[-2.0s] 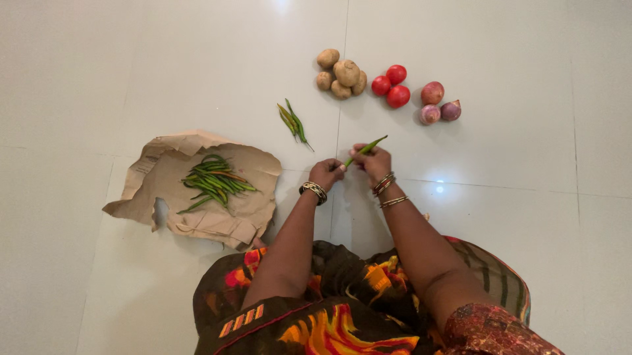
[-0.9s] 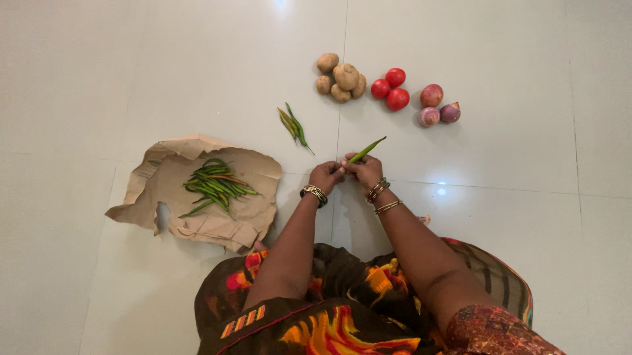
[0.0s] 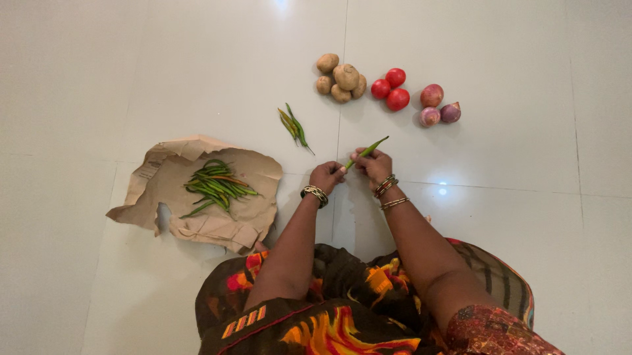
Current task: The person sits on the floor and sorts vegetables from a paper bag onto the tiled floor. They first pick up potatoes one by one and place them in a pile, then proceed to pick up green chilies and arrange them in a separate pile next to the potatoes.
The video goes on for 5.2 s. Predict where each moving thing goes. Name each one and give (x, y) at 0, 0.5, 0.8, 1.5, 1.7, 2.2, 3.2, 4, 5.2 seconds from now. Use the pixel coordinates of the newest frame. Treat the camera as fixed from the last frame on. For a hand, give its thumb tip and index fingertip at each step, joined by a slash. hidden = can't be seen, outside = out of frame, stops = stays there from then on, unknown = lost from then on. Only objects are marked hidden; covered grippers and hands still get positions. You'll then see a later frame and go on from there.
thick light green chili: (366, 152) (366, 152) (337, 131) (284, 126) stops
reddish-brown chili: (231, 179) (231, 179) (231, 179) (231, 179) (231, 179) (231, 179) hidden hidden (357, 132)
left hand: (345, 169)/(344, 172) (345, 169)/(343, 173) (328, 152)/(330, 155) (292, 143)/(294, 147) (295, 144)/(297, 149) (297, 143)/(298, 152) (258, 149)/(245, 156) (236, 178)/(218, 177) (351, 156)/(346, 154)
right hand: (353, 155)/(358, 151) (352, 155)/(356, 151) (370, 147)/(372, 147) (360, 153)/(364, 151) (360, 154)/(363, 151) (359, 154)/(363, 151) (359, 156)/(363, 153) (355, 157)/(358, 155) (358, 143)/(356, 140)

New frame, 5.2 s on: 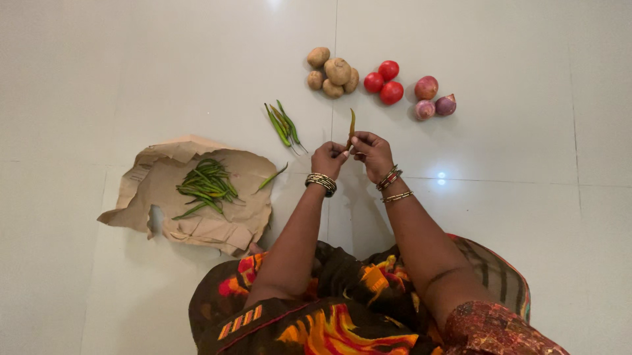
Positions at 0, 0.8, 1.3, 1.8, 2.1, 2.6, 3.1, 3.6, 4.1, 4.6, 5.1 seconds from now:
reddish-brown chili: (352, 129) (368, 135) (367, 134) (369, 135) (369, 132) (307, 110) (279, 118) (287, 119) stops
slender green chili: (271, 178) (271, 178) (271, 178) (271, 178) (271, 178) (271, 178) (271, 178) hidden hidden hidden (326, 157)
left hand: (347, 153)/(342, 151) (349, 150)/(346, 151) (346, 148)/(347, 153) (347, 147)/(348, 153) (348, 148)/(348, 153) (303, 130)/(310, 133) (281, 133)/(284, 134) (283, 145)/(276, 145) (279, 159)/(277, 159) (289, 158)/(283, 159) (325, 139)/(324, 140)
right hand: (353, 140)/(351, 137) (368, 129)/(366, 129) (363, 131)/(364, 128) (359, 135)/(360, 131) (356, 138)/(355, 135) (367, 131)/(365, 134) (358, 136)/(357, 138) (358, 135)/(357, 137) unknown

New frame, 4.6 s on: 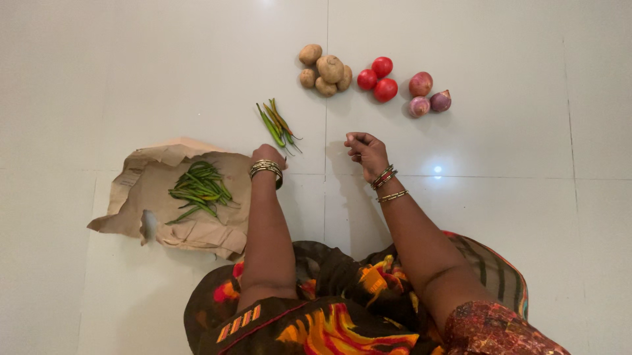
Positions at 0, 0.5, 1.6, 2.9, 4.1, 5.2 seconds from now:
slender green chili: hidden (320, 157) (349, 125) (268, 120) stops
left hand: (283, 159)/(276, 160) (319, 139)/(317, 140) (339, 152)/(335, 149) (278, 133)/(274, 138) (192, 165)/(182, 171) (200, 178)/(195, 184)
right hand: (348, 137)/(348, 137) (325, 159)/(324, 157) (342, 139)/(339, 141) (363, 128)/(360, 131) (316, 190)/(321, 185) (316, 189)/(320, 185)

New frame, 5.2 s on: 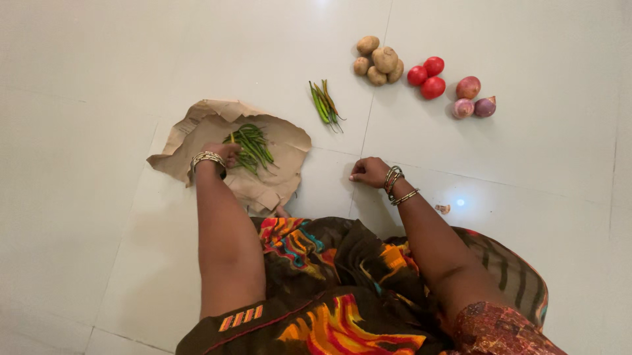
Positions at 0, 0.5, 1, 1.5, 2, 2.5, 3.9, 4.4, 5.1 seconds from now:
long yellow-green chili: (233, 140) (358, 147) (397, 132) (400, 130) (397, 126) (397, 130) stops
left hand: (243, 148)/(238, 153) (357, 157)/(349, 160) (376, 146)/(375, 152) (376, 145)/(373, 154) stops
right hand: (351, 179)/(355, 176) (362, 142)/(356, 141) (397, 127)/(397, 128) (388, 132)/(386, 131) (380, 134)/(379, 134) (374, 139)/(373, 139) (403, 124)/(404, 125) (402, 126)/(401, 126) (412, 126)/(413, 125)

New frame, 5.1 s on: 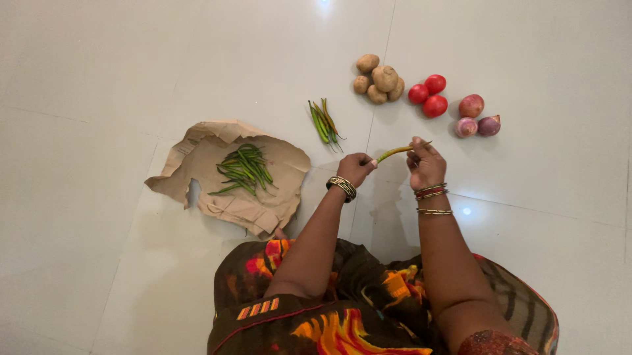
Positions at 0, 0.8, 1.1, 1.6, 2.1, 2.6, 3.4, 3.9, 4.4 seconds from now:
long yellow-green chili: (402, 149) (398, 145) (402, 149) (352, 117) (322, 117) (326, 122) stops
left hand: (376, 162)/(373, 164) (373, 160)/(371, 162) (378, 164)/(373, 167) (348, 145)/(349, 148) (328, 139)/(330, 145) (277, 126)/(271, 128) (255, 160)/(247, 164) (253, 161)/(247, 168) (258, 147)/(248, 148)
right hand: (415, 140)/(416, 140) (375, 154)/(375, 153) (407, 141)/(409, 140) (413, 138)/(407, 141) (391, 144)/(387, 147) (386, 148)/(386, 150) (378, 151)/(378, 152) stops

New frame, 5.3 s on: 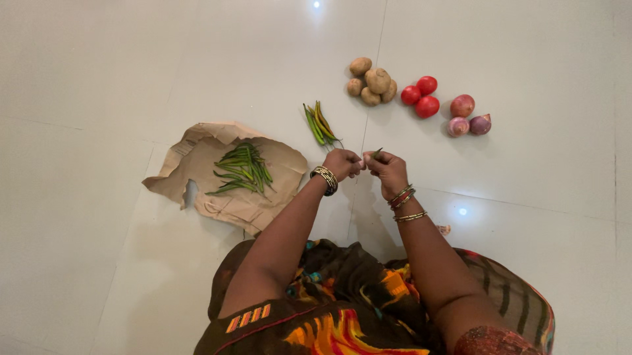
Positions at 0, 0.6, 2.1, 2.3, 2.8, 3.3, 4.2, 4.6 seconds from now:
curved green chili: (373, 156) (375, 157) (310, 134) stops
thin dark green chili: hidden hidden hidden hidden hidden (255, 156) (403, 154) (397, 160)
left hand: (364, 163)/(362, 166) (369, 160)/(367, 170) (260, 156)/(251, 157) (257, 182)/(241, 185) (267, 177)/(254, 181) (253, 161)/(257, 164) (380, 173)/(378, 173) (378, 174)/(376, 175)
right hand: (367, 157)/(367, 156) (381, 147)/(377, 149) (382, 156)/(380, 159) (379, 162)/(379, 165) (383, 168)/(384, 170) (410, 167)/(409, 168) (388, 159)/(387, 161) (397, 155)/(397, 152)

